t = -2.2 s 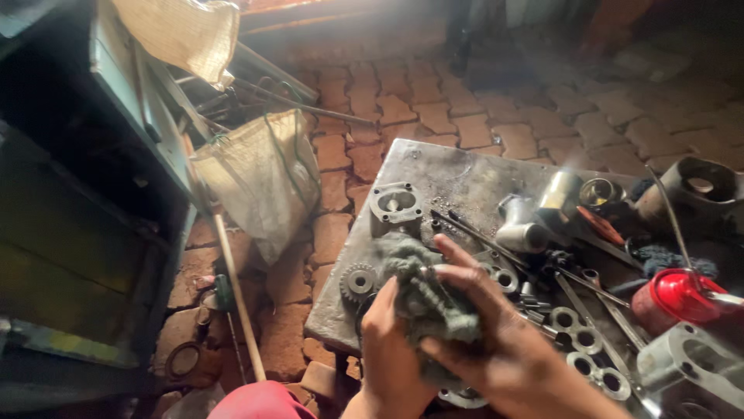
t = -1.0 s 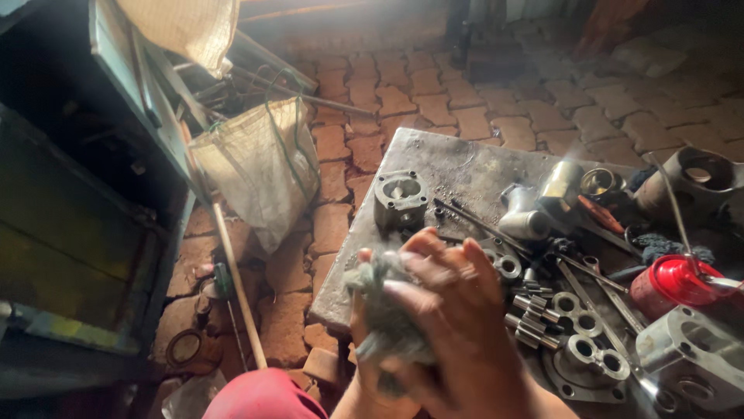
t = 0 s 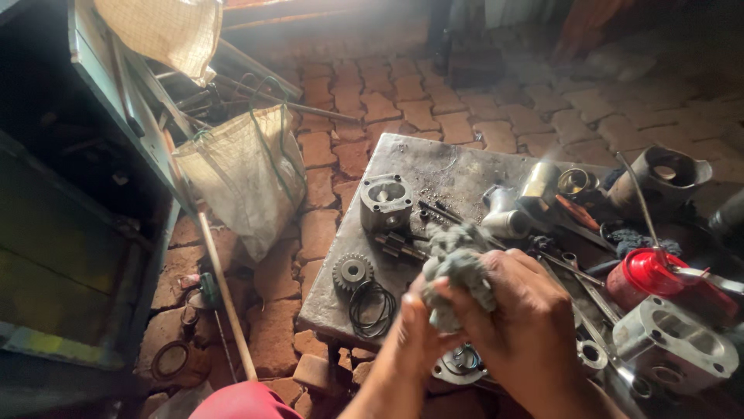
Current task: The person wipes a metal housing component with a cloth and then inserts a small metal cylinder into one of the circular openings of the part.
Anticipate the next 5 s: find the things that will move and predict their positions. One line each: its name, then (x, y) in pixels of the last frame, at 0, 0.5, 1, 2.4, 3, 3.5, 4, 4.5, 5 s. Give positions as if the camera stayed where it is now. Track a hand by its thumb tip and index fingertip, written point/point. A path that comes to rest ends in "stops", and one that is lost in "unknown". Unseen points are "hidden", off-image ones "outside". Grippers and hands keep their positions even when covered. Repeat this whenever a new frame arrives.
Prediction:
grey-green cloth rag: (456, 274) (488, 268) (424, 294) (397, 314) (501, 269) (429, 342) (403, 366) (441, 319) (421, 337)
figure-eight metal bushing block: hidden (422, 328) (388, 331) hidden (389, 306) (392, 308) (395, 310) stops
left hand: (406, 286)/(450, 241) (377, 278)/(421, 286) (334, 266)/(409, 283) (375, 274)/(438, 256) (353, 268)/(399, 274) (377, 299)/(402, 309) (375, 278)/(391, 287) (387, 275)/(408, 284) (384, 293)/(414, 298)
right hand: (451, 286)/(460, 277) (493, 272)/(491, 264) (434, 291)/(422, 274) (422, 353)/(412, 299) (490, 293)/(500, 267) (440, 366)/(415, 351) (424, 398)/(416, 367) (441, 349)/(449, 300) (430, 359)/(413, 351)

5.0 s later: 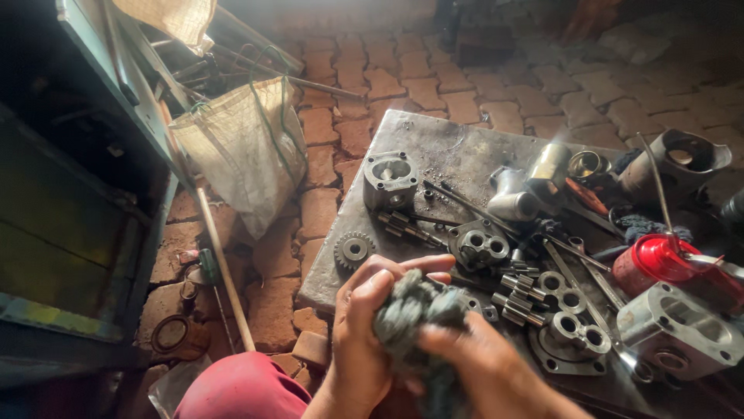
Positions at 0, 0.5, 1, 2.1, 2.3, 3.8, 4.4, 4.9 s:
grey-green cloth rag: (416, 320) (473, 277) (412, 322) (582, 261) (582, 209) (568, 226) stops
figure-eight metal bushing block: (395, 293) (396, 291) hidden (401, 225) (401, 241) (399, 267) (412, 269) (445, 280)
left hand: (380, 275)/(410, 280) (372, 253)/(405, 264) (377, 252)/(409, 262) (382, 175)/(411, 206) (392, 196)/(415, 216) (380, 241)/(394, 249) (395, 247)/(407, 245) (418, 254)/(431, 256)
right hand: (425, 342)/(407, 334) (455, 312)/(455, 274) (407, 345)/(395, 331) (560, 277)/(552, 248) (585, 227)/(595, 193) (494, 277)/(501, 261) (488, 259)/(498, 257) (491, 284)/(485, 282)

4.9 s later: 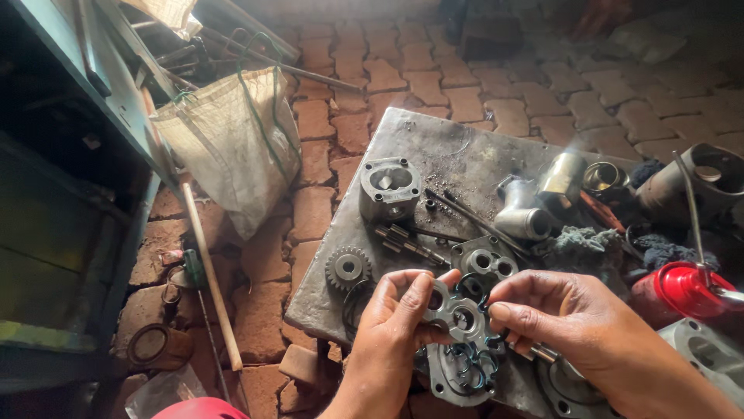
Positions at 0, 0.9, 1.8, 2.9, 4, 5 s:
figure-eight metal bushing block: (449, 310) (464, 314) (465, 317) (460, 315) (458, 306) (478, 299)
black rubber seal ring: (471, 287) (452, 300) (451, 304) (443, 306) (435, 302) (455, 299)
left hand: (419, 281)/(434, 280) (449, 301)/(461, 280) (445, 302)/(458, 280) (461, 313)/(456, 283) (456, 308)/(444, 274) (445, 306)/(461, 270)
right hand: (500, 315)/(493, 309) (495, 324)/(483, 312) (491, 332)/(482, 314) (486, 318)/(474, 302) (499, 335)/(478, 283) (519, 310)/(500, 272)

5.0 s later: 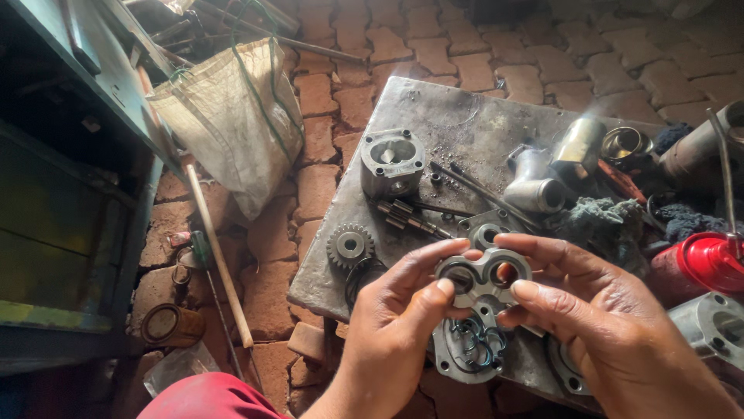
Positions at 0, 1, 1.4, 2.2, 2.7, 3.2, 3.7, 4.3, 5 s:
figure-eight metal bushing block: (482, 277) (492, 272) (491, 275) (494, 284) (494, 282) (493, 280) (494, 282) (490, 291) (493, 292)
black rubber seal ring: (458, 278) (469, 278) (469, 274) (471, 285) (473, 292) (476, 289) (478, 291) (479, 294) (561, 263)
left hand: (446, 285)/(464, 247) (451, 286)/(469, 243) (448, 273)/(469, 253) (477, 294)/(476, 275) (456, 285)/(473, 263) (456, 281)/(473, 260) (474, 299)/(488, 275) (463, 286)/(478, 273) (454, 278)/(474, 271)
right hand: (527, 288)/(507, 249) (539, 283)/(519, 244) (535, 289)/(517, 245) (501, 308)/(495, 253) (500, 302)/(493, 246) (496, 304)/(493, 271) (497, 300)/(509, 285) (495, 305)/(505, 286) (565, 262)/(566, 250)

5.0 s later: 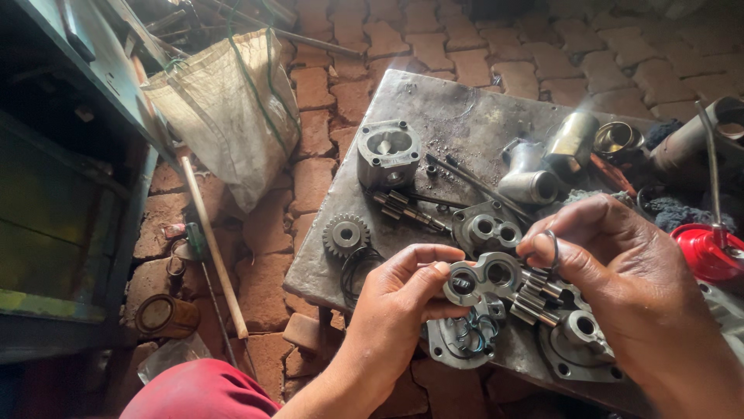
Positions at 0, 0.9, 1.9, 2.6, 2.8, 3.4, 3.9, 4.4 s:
black rubber seal ring: (546, 250) (509, 236) (508, 232) (512, 234) (513, 233) (529, 232) hidden hidden
left hand: (444, 264)/(464, 259) (453, 276)/(455, 250) (448, 287)/(454, 236) (442, 269)/(453, 240) (448, 276)/(456, 241) (449, 280)/(457, 240) (423, 256)/(457, 245) (457, 283)/(468, 256)
right hand: (550, 248)/(551, 237) (518, 281)/(518, 249) (533, 277)/(520, 242) (526, 283)/(521, 241) (527, 284)/(517, 241) (528, 280)/(515, 244) (513, 271)/(496, 240) (482, 298)/(474, 253)

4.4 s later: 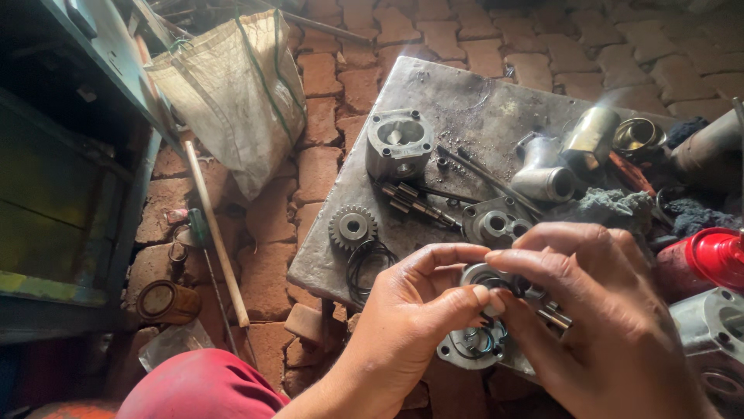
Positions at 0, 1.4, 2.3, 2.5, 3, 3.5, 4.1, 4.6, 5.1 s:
figure-eight metal bushing block: (500, 283) (500, 286) (487, 291) (485, 291) (478, 279) (493, 276) (503, 284) (515, 286) (518, 284)
black rubber seal ring: hidden (527, 286) (510, 291) (508, 291) (502, 279) (514, 270) (526, 275) (540, 275) (546, 278)
left hand: (479, 288)/(488, 258) (489, 292)/(488, 261) (486, 298)/(478, 264) (483, 293)/(476, 263) (473, 285)/(462, 256) (476, 281)/(477, 248) (475, 289)/(488, 258) (498, 326)/(510, 261) (494, 310)/(501, 259)
right hand: (505, 304)/(500, 257) (532, 294)/(511, 262) (527, 288)/(509, 262) (529, 287)/(508, 263) (524, 299)/(510, 257) (520, 288)/(504, 248) (513, 285)/(506, 258) (519, 278)/(507, 261) (525, 286)/(515, 259)

